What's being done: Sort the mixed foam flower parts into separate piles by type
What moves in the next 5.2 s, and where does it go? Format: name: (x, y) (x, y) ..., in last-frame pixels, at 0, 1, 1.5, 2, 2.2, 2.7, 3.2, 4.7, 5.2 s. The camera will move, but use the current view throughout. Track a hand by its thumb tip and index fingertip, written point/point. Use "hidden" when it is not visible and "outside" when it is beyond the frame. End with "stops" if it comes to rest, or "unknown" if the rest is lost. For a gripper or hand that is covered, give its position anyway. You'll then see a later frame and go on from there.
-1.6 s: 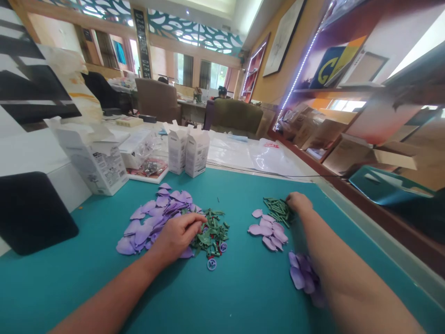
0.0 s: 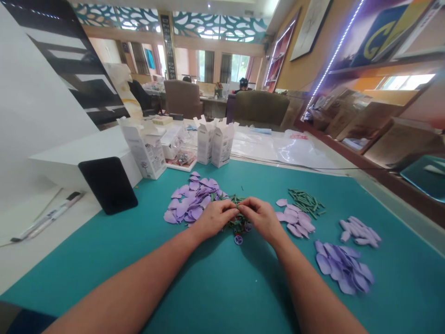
green flower stem: (237, 205) hidden hidden (241, 202) (241, 203) (239, 204) (238, 205) (260, 200) (321, 203)
left hand: (238, 210)/(237, 218) (236, 203)/(232, 210) (235, 206)/(237, 209) (237, 213)/(242, 214) (237, 213)/(242, 214) (238, 213)/(241, 217) (238, 213)/(239, 218) (233, 204)/(235, 200) (234, 203)/(235, 199)
right hand: (240, 206)/(239, 211) (250, 231)/(246, 233) (248, 221)/(247, 223) (243, 205)/(243, 205) (241, 206)/(242, 208) (240, 206)/(241, 209) (239, 207)/(240, 210) (265, 200)/(260, 201) (330, 207)/(321, 205)

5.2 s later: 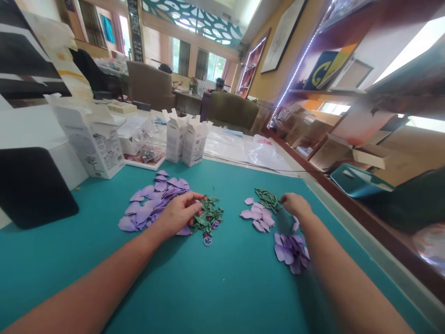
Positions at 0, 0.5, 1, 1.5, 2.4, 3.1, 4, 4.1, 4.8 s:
black smartphone: (33, 186) (33, 186) (33, 186) (33, 186) (33, 186) (33, 186) (33, 186) (33, 186) (22, 188)
small red flower part: (204, 198) (203, 199) (206, 201) (208, 204) (210, 207) hidden hidden hidden hidden
left hand: (204, 205)/(205, 201) (203, 205)/(204, 201) (203, 209)/(207, 205) (206, 210)/(209, 206) (209, 213)/(212, 210) (207, 212)/(210, 215) (189, 200)/(189, 194) (143, 182)/(135, 168) (66, 183)/outside
right hand: (286, 204)/(279, 203) (286, 211)/(279, 211) (242, 191)/(240, 185) (219, 201)/(223, 197) (222, 199)/(226, 201) (219, 201)/(225, 205) stops

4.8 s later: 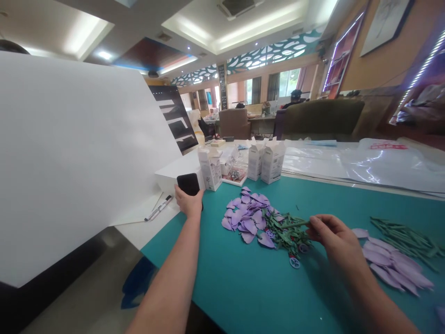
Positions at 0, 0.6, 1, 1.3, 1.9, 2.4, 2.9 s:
left hand: (201, 189)/(175, 184) (197, 188)/(175, 187) (182, 189)/(186, 192) (190, 195)/(188, 193) (192, 200)/(189, 194) stops

